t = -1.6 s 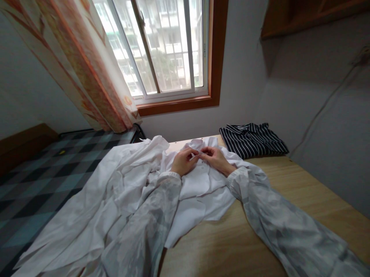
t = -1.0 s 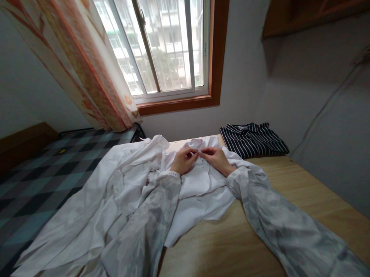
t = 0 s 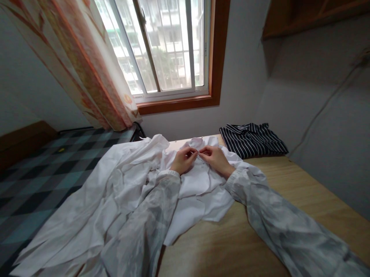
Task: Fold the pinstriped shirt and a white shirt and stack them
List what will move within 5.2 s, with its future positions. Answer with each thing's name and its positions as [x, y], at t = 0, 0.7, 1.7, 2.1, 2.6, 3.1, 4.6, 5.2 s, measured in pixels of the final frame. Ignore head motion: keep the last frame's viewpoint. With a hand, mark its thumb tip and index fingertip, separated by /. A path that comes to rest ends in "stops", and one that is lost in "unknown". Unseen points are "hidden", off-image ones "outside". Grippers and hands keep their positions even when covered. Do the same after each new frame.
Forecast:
left hand: [198, 153]/[198, 155] [202, 154]/[200, 155] [201, 153]/[198, 155] [200, 153]/[199, 156] [204, 158]/[200, 157] [202, 156]/[199, 155] [197, 151]/[195, 154] [196, 157]/[189, 160]
right hand: [198, 154]/[199, 154] [198, 154]/[201, 156] [198, 155]/[199, 155] [199, 153]/[200, 154] [199, 154]/[202, 155] [200, 154]/[200, 153] [200, 156]/[200, 154] [204, 163]/[207, 160]

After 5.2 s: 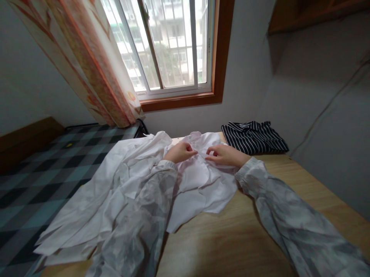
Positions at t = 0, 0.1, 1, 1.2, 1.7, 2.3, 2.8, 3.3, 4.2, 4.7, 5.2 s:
left hand: [197, 153]/[191, 156] [201, 157]/[193, 160] [205, 157]/[199, 158] [206, 158]/[201, 158] [204, 160]/[201, 157] [204, 155]/[200, 152] [208, 152]/[200, 151] [204, 150]/[198, 149] [209, 152]/[200, 150] [204, 151]/[202, 150] [207, 151]/[204, 153]
right hand: [205, 159]/[208, 157] [204, 159]/[206, 158] [204, 152]/[205, 152] [203, 152]/[205, 152] [203, 155]/[203, 155] [203, 153]/[203, 154] [204, 151]/[203, 153] [202, 154]/[203, 155] [203, 150]/[206, 147] [203, 153]/[203, 151] [205, 153]/[205, 154]

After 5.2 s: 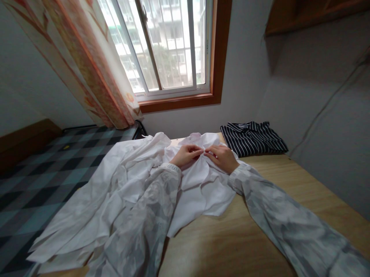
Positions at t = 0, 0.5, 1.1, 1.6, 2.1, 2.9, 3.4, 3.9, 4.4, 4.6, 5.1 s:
left hand: [206, 152]/[203, 154] [206, 157]/[203, 157] [203, 159]/[204, 160] stops

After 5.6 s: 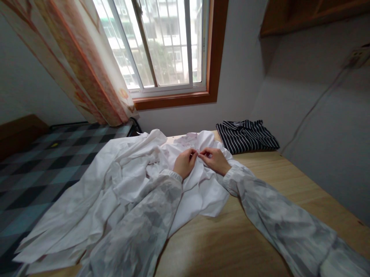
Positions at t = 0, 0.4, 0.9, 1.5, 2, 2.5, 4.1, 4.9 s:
left hand: [197, 154]/[198, 156] [198, 154]/[197, 157] [197, 153]/[198, 155] [198, 157]/[198, 156] [198, 155]/[197, 156] [201, 164]/[194, 164] [194, 161]/[189, 162] [199, 154]/[193, 159]
right hand: [198, 155]/[200, 157] [199, 153]/[199, 156] [199, 153]/[200, 155] [199, 156]/[199, 157] [200, 152]/[200, 153] [213, 166]/[216, 165] [204, 153]/[201, 150] [197, 154]/[198, 154]

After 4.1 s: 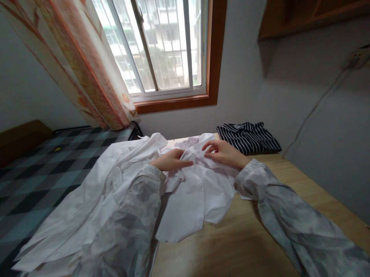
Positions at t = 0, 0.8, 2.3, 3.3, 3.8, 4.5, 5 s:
left hand: [195, 165]/[191, 166] [200, 157]/[195, 162] [205, 162]/[194, 167] [202, 163]/[195, 167] stops
right hand: [205, 156]/[202, 153] [198, 157]/[199, 157] [202, 161]/[200, 158] [202, 162]/[201, 159] [199, 163]/[201, 161] [199, 165]/[200, 166] [200, 162]/[202, 163]

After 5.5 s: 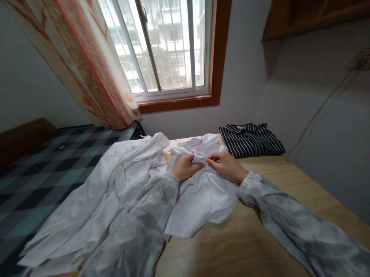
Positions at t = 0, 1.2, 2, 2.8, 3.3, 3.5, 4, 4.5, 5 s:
white button-up shirt: [202, 185] [201, 186] [197, 176] [200, 165] [199, 164] [200, 166] [204, 164] stops
left hand: [205, 165]/[199, 165] [184, 157]/[176, 157] [157, 136]/[155, 142] [149, 154]/[143, 152] [156, 141]/[155, 133] [187, 167]/[184, 159] [187, 169]/[186, 163] [183, 166]/[184, 166] [183, 166]/[184, 167]

